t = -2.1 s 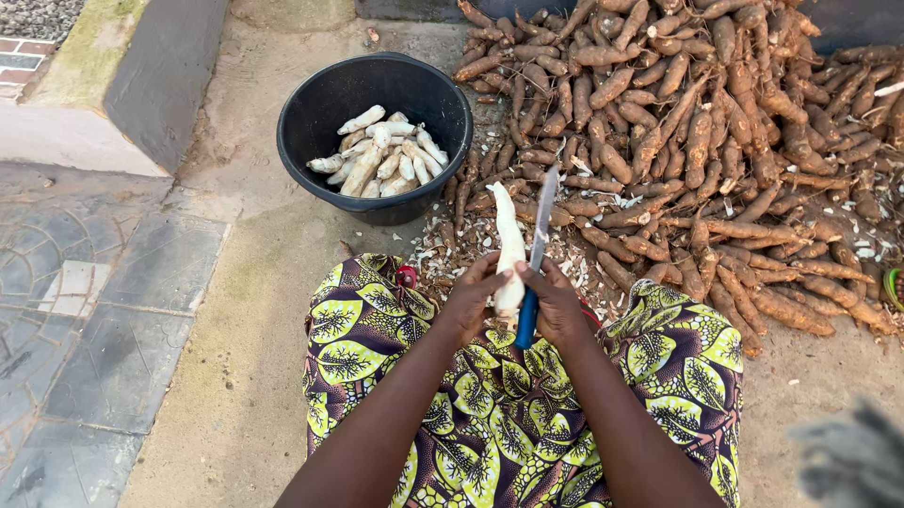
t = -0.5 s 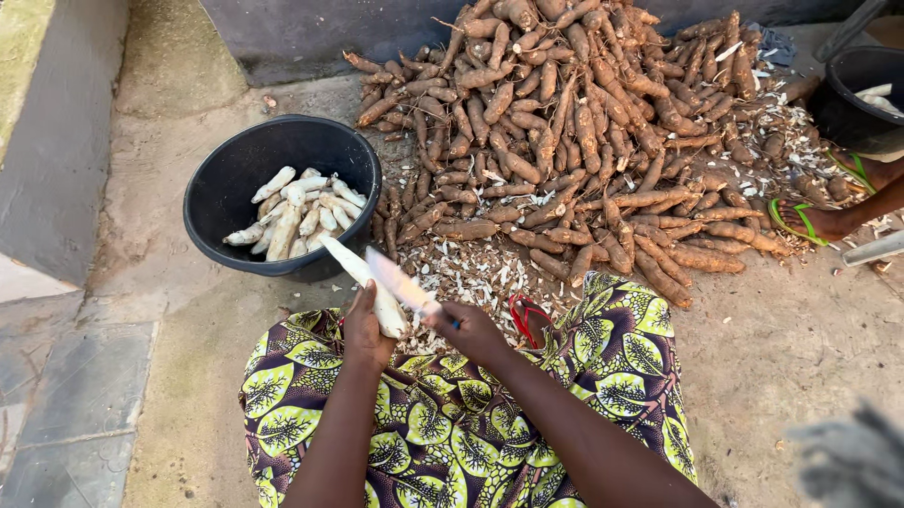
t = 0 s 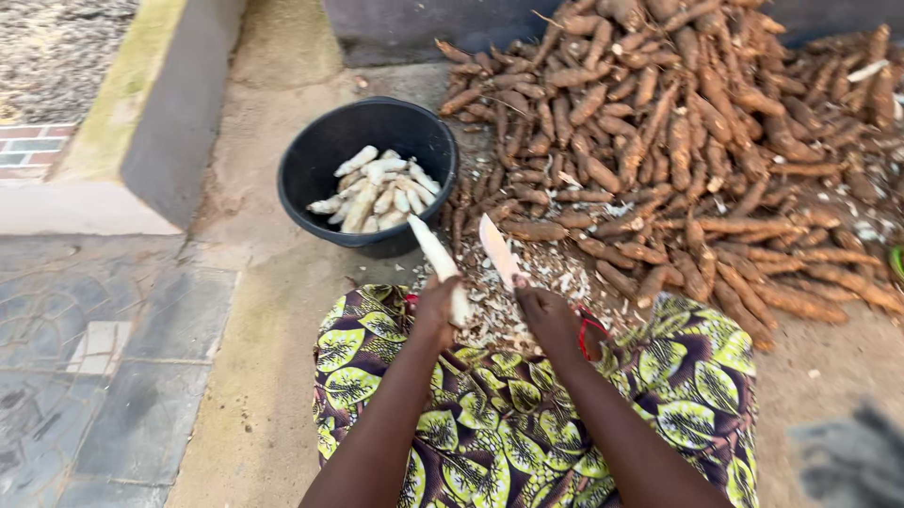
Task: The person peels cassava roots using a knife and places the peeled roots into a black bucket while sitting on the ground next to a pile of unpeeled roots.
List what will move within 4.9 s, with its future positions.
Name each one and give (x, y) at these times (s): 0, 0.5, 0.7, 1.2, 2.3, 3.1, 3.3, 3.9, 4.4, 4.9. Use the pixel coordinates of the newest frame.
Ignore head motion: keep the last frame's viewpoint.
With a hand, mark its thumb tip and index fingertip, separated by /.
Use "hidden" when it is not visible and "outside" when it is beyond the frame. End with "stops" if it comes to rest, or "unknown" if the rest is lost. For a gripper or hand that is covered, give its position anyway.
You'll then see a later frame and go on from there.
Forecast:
knife with blue handle: (506, 264) (483, 266) (457, 249) (462, 240) hidden (556, 269) (550, 293) (539, 285) (531, 280) (495, 292)
long tapered white peeled cassava root: (439, 262) (427, 217) (404, 213) (347, 235) stops
thick medium-length cassava root: hidden hidden hidden hidden (544, 255) (483, 283) (477, 291) (481, 289) (459, 279) (464, 282)
left hand: (457, 279)/(456, 275) (459, 256)/(460, 256) (436, 245)/(440, 249) (408, 240)/(398, 239) (589, 358)/(590, 353) (492, 310)/(475, 291) (486, 310)/(465, 285) (478, 307)/(473, 297) (448, 250)/(454, 252) (450, 252)/(469, 257)
right hand: (520, 291)/(517, 310) (465, 279)/(471, 272) (438, 249)/(439, 254) (443, 256)/(449, 244) (570, 267)/(578, 264) (537, 287)/(545, 285) (536, 330)/(543, 314) (514, 319)/(521, 304) (517, 305)/(525, 302) (497, 316)/(497, 316)

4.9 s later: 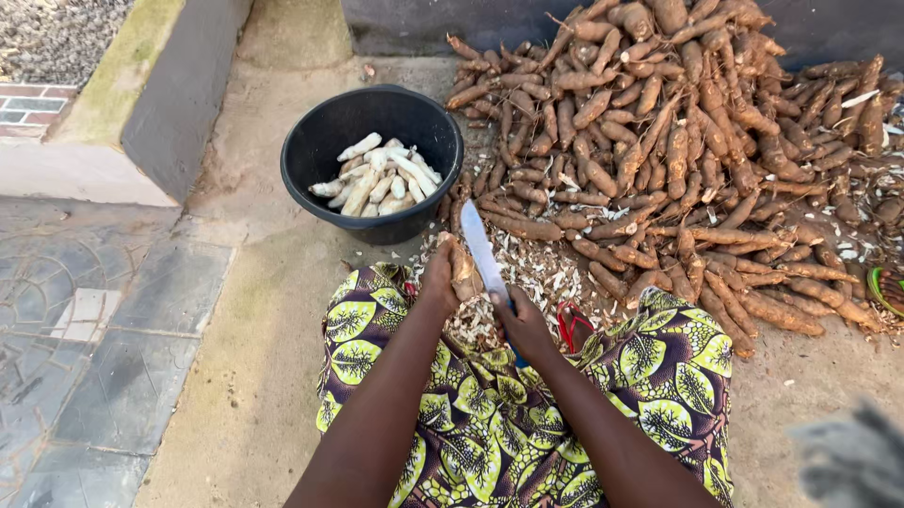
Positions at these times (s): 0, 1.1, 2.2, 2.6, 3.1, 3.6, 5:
knife with blue handle: (492, 275) (489, 290) (494, 280) (466, 297) (465, 301) (467, 305) (501, 275)
thick medium-length cassava root: (460, 268) (465, 264) (454, 264) (467, 250) (463, 272) (469, 277) (466, 303)
left hand: (448, 239)/(465, 245) (454, 246)/(467, 239) (438, 257)/(452, 251) (457, 234)/(470, 239) (448, 246)/(470, 255) (456, 250)/(471, 259) (470, 272)/(481, 287)
right hand: (493, 297)/(492, 299) (490, 290)/(492, 329) (515, 304)/(514, 295) (489, 317)/(500, 313) (506, 312)/(502, 308) (501, 310)/(502, 308) (525, 302)/(523, 301)

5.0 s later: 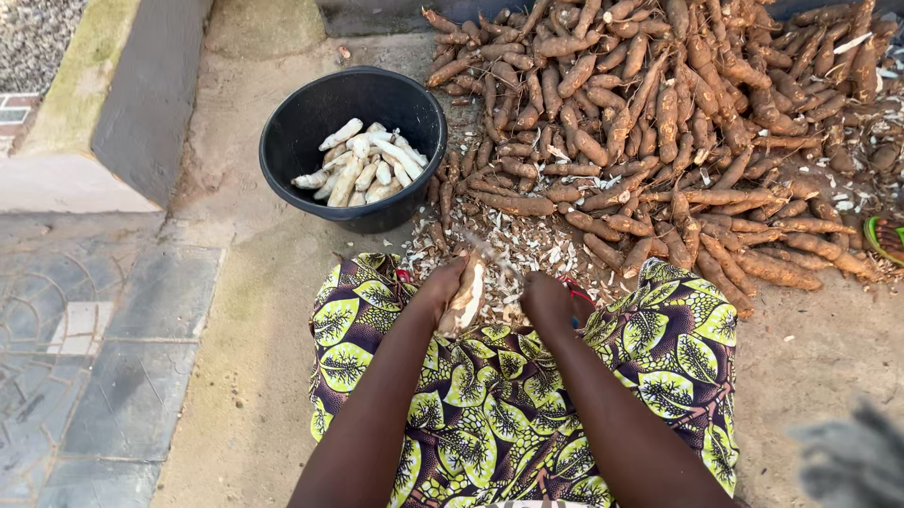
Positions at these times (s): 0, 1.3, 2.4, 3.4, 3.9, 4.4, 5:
knife with blue handle: (501, 264) (485, 273) hidden (469, 290) (459, 313) (462, 303) (474, 283)
thick medium-length cassava root: (466, 294) (478, 307) (470, 304) (460, 275) (465, 274) stops
left hand: (469, 262)/(481, 277) (474, 280)/(483, 289) (463, 272)/(475, 279) (440, 262)/(460, 270) (450, 257)/(460, 261) (451, 261)/(462, 267) (452, 257)/(470, 272)
right hand: (527, 290)/(524, 289) (517, 296)/(514, 293) (513, 302)/(519, 294) (500, 303)/(499, 300) (488, 326)/(493, 320) (489, 321)/(491, 313) (505, 309)/(504, 297)

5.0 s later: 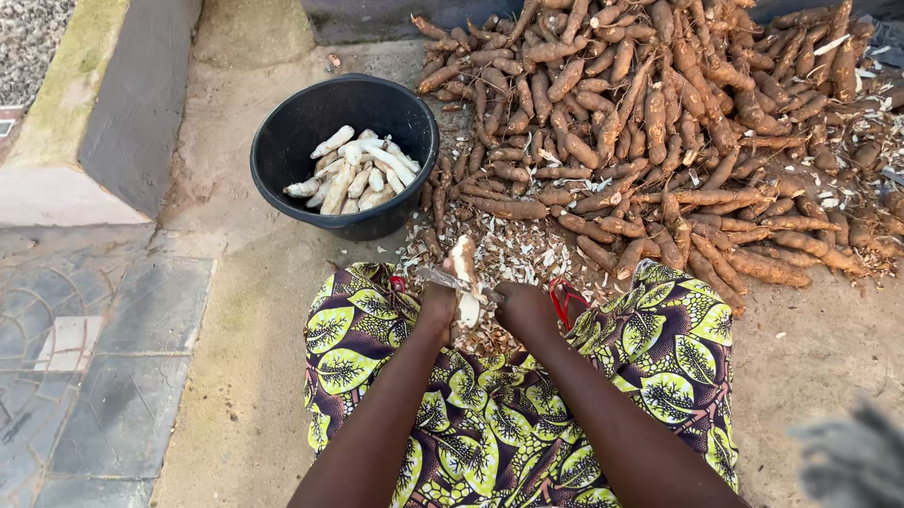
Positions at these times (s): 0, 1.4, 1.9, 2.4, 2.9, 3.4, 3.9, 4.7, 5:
knife with blue handle: (469, 286) (475, 288) (479, 278) (490, 268) (500, 258) (505, 258) (485, 305) (450, 318) (454, 319)
thick medium-length cassava root: (465, 281) (478, 296) (478, 304) (491, 310) (494, 312) (489, 302) (439, 266) (447, 286) (454, 284)
left hand: (447, 262)/(465, 276) (465, 285)/(474, 290) (464, 283)/(467, 282) (498, 301)/(485, 285) (505, 305)/(483, 279) (499, 300)/(478, 267) (427, 256)/(441, 256) (431, 270)/(448, 275) (438, 268)/(449, 275)
right hand: (501, 312)/(500, 300) (505, 307)/(507, 302) (518, 295)/(511, 283) (520, 295)/(525, 287) (516, 295)/(517, 283) (518, 291)/(522, 278) (494, 320)/(492, 304) (488, 321)/(480, 313) (488, 333)/(483, 329)

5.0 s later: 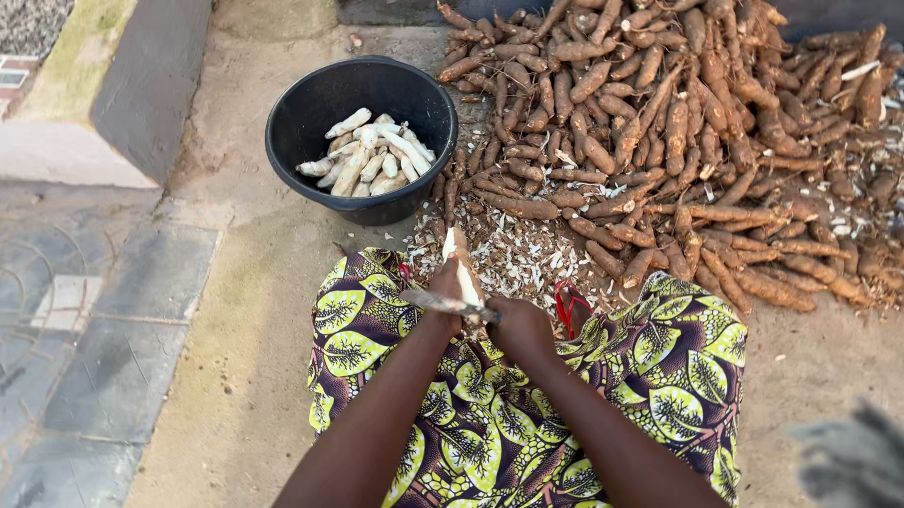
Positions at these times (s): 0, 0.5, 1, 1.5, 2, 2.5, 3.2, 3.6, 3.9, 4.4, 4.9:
knife with blue handle: (460, 308) (466, 300) (479, 279) (483, 273) (479, 289) (482, 284) (489, 272) (488, 265) (522, 278) (528, 274) (534, 269)
thick medium-length cassava root: (462, 272) (466, 274) (472, 280) (478, 280) (479, 281) (482, 282) (485, 297) (489, 298) (488, 307) (492, 304) (485, 289)
left hand: (447, 255)/(457, 263) (451, 256)/(462, 260) (459, 259)/(469, 262) (462, 261)/(478, 269) (461, 257)/(474, 261) (467, 259)/(477, 268) (472, 274)/(474, 277) (489, 281)/(482, 280) (499, 290)/(480, 287) (507, 301)/(493, 278) (494, 285)/(487, 261)
right hand: (494, 325)/(490, 320) (498, 319)/(494, 306) (507, 304)/(501, 296) (506, 304)/(504, 296) (508, 311)/(504, 291) (508, 314)/(502, 308) (528, 293)/(519, 284) (512, 301)/(511, 290) (534, 302)/(525, 284) (531, 300)/(538, 286) (521, 304)/(534, 294)

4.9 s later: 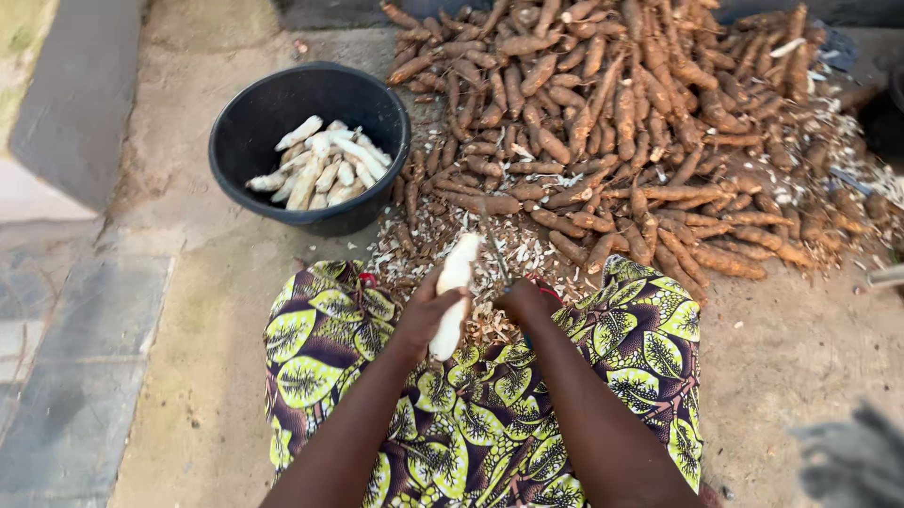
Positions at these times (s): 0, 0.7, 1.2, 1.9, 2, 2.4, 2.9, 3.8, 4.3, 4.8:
knife with blue handle: (503, 271) (427, 318) (428, 318) (431, 303) (445, 287) (438, 292) (463, 298) (450, 282) (456, 282) (459, 276)
thick medium-length cassava root: (453, 296) (423, 277) (426, 291) (433, 277) (432, 279) (436, 279) (442, 286) (448, 290) (450, 302) (451, 306)
left hand: (461, 292)/(454, 268) (409, 263)/(424, 267) (412, 276)/(423, 287) (416, 269)/(424, 270) (417, 272)/(425, 274) (420, 272)/(426, 272) (430, 281)/(437, 284) (436, 279)/(444, 281) (438, 288)/(453, 291) (443, 287)/(449, 293)
right hand: (494, 307)/(506, 295) (457, 341)/(456, 333) (459, 332)/(452, 321) (459, 322)/(456, 313) (466, 313)/(468, 309) (467, 312)/(464, 304) (468, 319)/(467, 302) (473, 318)/(471, 304) (492, 300)/(484, 287) (487, 296)/(481, 289)

